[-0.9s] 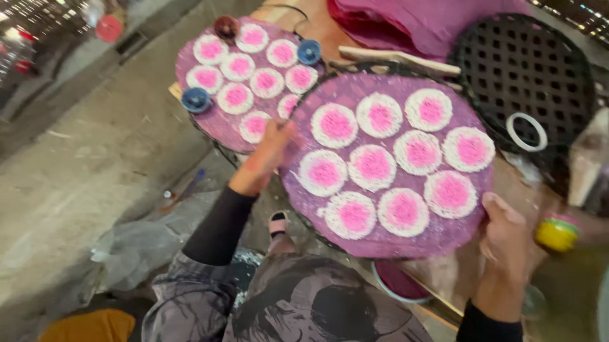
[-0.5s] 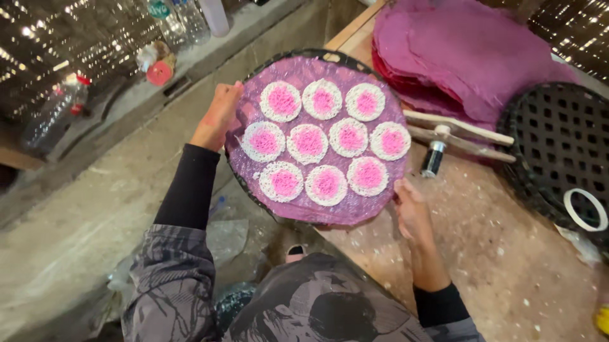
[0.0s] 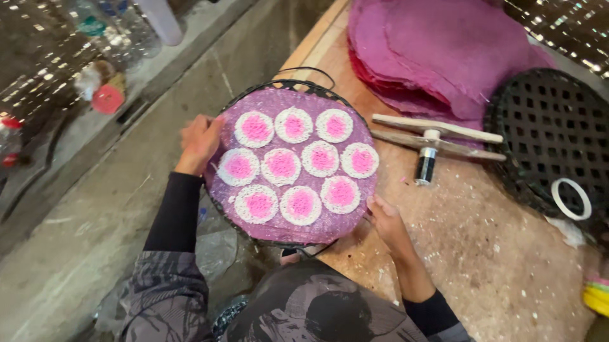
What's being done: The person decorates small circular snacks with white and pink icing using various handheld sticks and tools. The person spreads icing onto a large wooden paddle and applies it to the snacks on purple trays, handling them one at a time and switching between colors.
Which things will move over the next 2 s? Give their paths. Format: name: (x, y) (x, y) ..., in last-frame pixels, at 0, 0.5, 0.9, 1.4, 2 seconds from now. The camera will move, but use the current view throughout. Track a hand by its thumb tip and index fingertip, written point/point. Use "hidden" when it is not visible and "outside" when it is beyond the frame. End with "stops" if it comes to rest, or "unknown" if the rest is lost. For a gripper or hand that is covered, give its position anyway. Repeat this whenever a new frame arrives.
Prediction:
round tray with purple liner and ten pink-and-white snacks: (292, 163) (304, 154) (304, 154) (304, 154) hidden
small yellow cup with green and pink bands: (598, 295) (598, 295) (598, 295) (570, 321) (467, 304)
left hand: (220, 119)/(210, 121) (428, 311)/(437, 294) outside outside outside
right hand: (372, 202)/(363, 192) (523, 328)/(523, 319) outside outside (534, 330)/(516, 309)

